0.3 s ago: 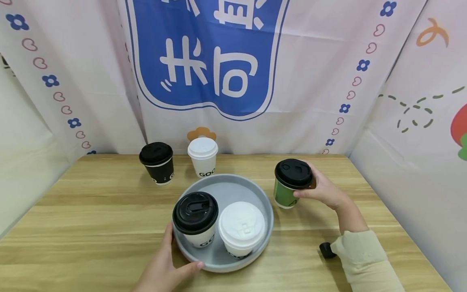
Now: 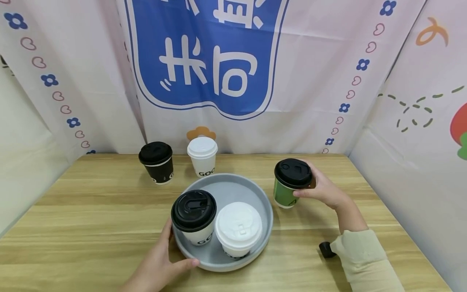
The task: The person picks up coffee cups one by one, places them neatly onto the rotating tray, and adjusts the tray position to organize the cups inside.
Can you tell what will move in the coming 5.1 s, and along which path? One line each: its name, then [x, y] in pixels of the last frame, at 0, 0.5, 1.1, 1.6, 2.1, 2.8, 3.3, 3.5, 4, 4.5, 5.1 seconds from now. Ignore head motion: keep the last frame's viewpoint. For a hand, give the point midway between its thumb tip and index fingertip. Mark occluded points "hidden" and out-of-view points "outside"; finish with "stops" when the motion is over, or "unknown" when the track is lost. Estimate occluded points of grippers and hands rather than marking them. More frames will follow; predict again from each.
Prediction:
white cup with black lid: [196, 217] [193, 214] [192, 210] [191, 207] [192, 202] [192, 199] [192, 199] [192, 199] [192, 199] [192, 196] [194, 191]
white cup with white lid: [238, 230] [233, 231] [226, 233] [221, 233] [215, 233] [211, 233] [211, 233] [211, 233] [211, 233] [208, 231] [202, 229]
left hand: [181, 232] [180, 228] [179, 220] [178, 218] [175, 215] [173, 211] [169, 228] [171, 234] [173, 235] [172, 233] [170, 223]

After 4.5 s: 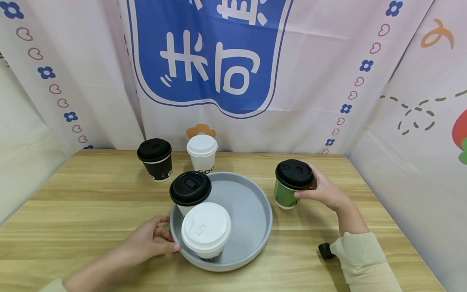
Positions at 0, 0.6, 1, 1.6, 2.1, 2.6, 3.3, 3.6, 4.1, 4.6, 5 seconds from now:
green cup with black lid: [292, 184] [293, 183] [293, 183] [294, 183] [291, 182] [284, 182] [276, 186] [268, 193] [255, 208] [248, 219] [246, 225]
white cup with white lid: [207, 230] [200, 228] stops
left hand: [170, 231] [168, 221] stops
right hand: [287, 178] [288, 177] [288, 176] [288, 176] [287, 177] [279, 175] [270, 181] [263, 188] [250, 202] [243, 213] [240, 220]

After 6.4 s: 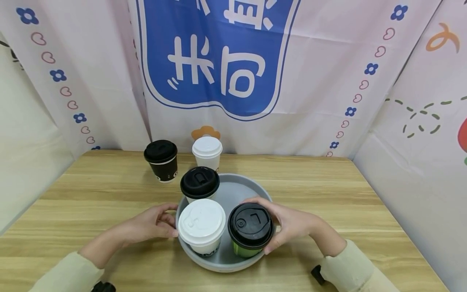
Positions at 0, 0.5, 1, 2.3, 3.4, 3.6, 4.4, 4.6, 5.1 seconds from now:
white cup with white lid: [207, 153] [207, 153] [207, 153] [207, 153] [213, 151] [219, 148] [267, 144] [275, 150] [285, 167]
right hand: [246, 225] [258, 210] [258, 167] [207, 144] [208, 145] [214, 141] [264, 137] [272, 143] [282, 161]

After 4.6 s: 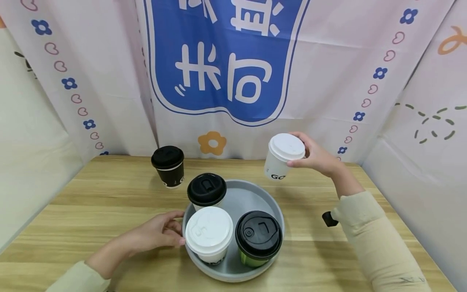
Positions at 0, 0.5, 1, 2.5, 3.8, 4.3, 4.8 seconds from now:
green cup with black lid: [258, 239] [258, 239] [258, 239] [258, 239] [245, 243] [237, 244] [231, 244]
white cup with white lid: [283, 157] [293, 174] [303, 189] [304, 193] stops
white cup with black lid: [207, 195] [207, 195] [207, 195] [207, 195] [214, 190] [218, 190] [221, 188]
white cup with white lid: [209, 235] [209, 235] [209, 235] [209, 235] [203, 227] [199, 222] [198, 217]
left hand: [181, 225] [181, 225] [181, 225] [191, 252] [191, 240] [190, 234] [188, 228]
right hand: [279, 150] [290, 168] [299, 181] [299, 186] stops

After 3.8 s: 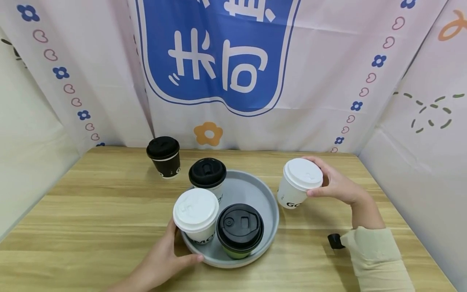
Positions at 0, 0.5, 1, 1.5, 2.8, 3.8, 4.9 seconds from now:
green cup with black lid: [239, 231] [231, 232] [225, 232] [219, 231] [213, 230] stops
white cup with black lid: [209, 180] [213, 179] [216, 178] [220, 178] [224, 176] stops
white cup with white lid: [198, 216] [194, 211] [193, 206] [193, 201] [194, 196] stops
left hand: [186, 228] [185, 223] [183, 217] [182, 214] [177, 211] [178, 229] [178, 226]

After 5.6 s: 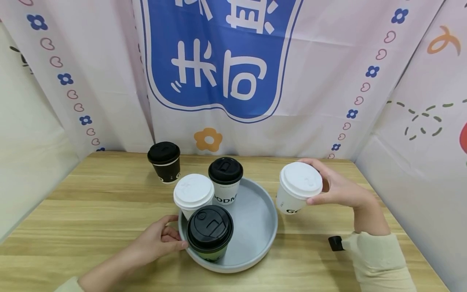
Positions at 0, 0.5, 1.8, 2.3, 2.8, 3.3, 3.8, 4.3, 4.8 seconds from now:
white cup with white lid: [298, 188] [289, 192] [261, 212] [257, 220] [255, 225] stops
right hand: [294, 182] [285, 186] [256, 207] [252, 215] [250, 221] [252, 219] [271, 188] [267, 186] [258, 193]

